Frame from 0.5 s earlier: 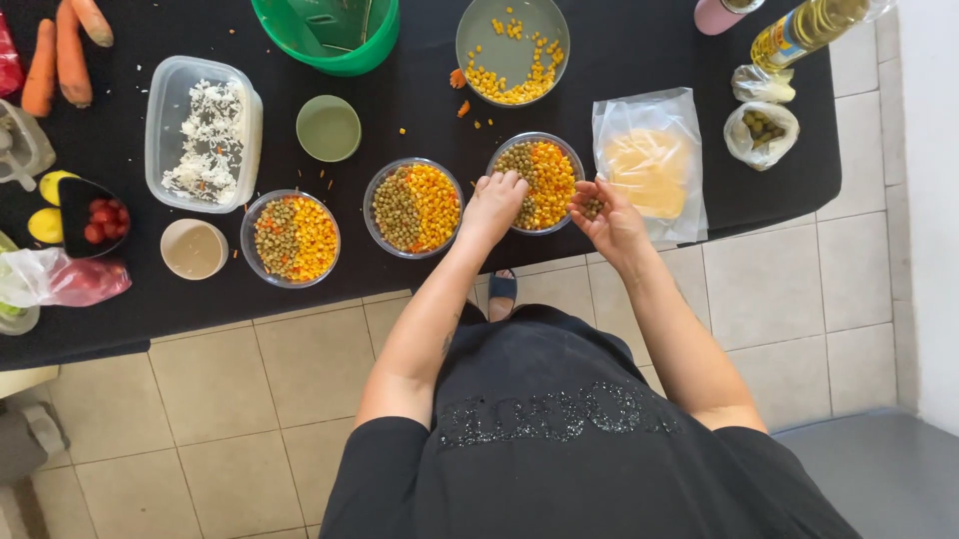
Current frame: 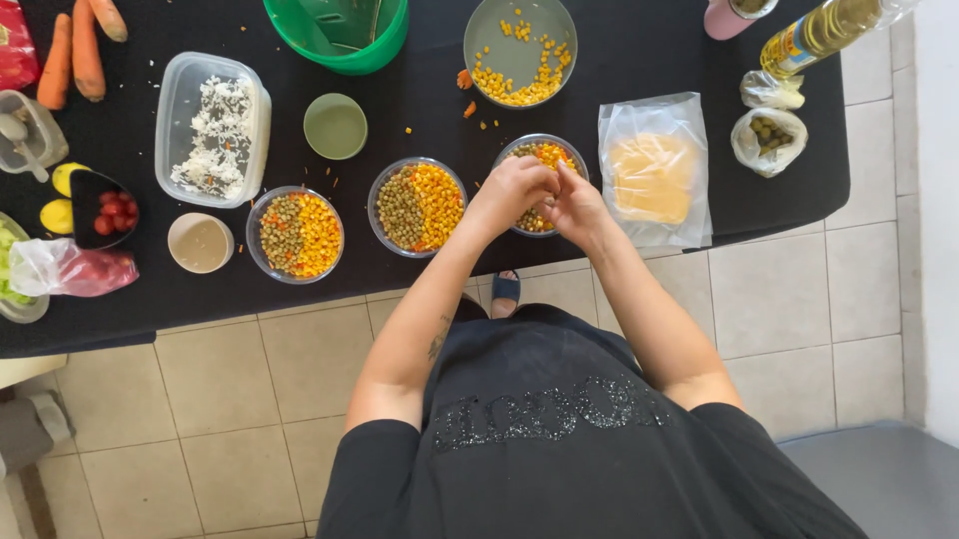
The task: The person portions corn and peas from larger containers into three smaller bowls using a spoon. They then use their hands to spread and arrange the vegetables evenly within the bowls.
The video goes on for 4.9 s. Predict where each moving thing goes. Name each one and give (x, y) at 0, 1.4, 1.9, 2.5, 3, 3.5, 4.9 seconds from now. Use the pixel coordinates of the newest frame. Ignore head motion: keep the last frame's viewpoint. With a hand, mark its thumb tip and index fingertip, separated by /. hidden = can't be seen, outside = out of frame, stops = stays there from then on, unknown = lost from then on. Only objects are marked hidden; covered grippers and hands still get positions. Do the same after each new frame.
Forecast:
handful of green peas: hidden (531, 210) (325, 250) (295, 234) hidden hidden hidden
left hand: (554, 197)/(552, 188) (436, 288)/(434, 274) (272, 346)/(276, 337) (160, 344)/(166, 341) (175, 308)/(170, 291) (248, 288)/(239, 255) (339, 271)/(337, 270)
right hand: (557, 158)/(538, 165) (531, 188)/(516, 185) (307, 235)/(303, 230) (275, 218)/(292, 208) (225, 208)/(246, 201) (263, 251)/(266, 238) (586, 207)/(589, 193)

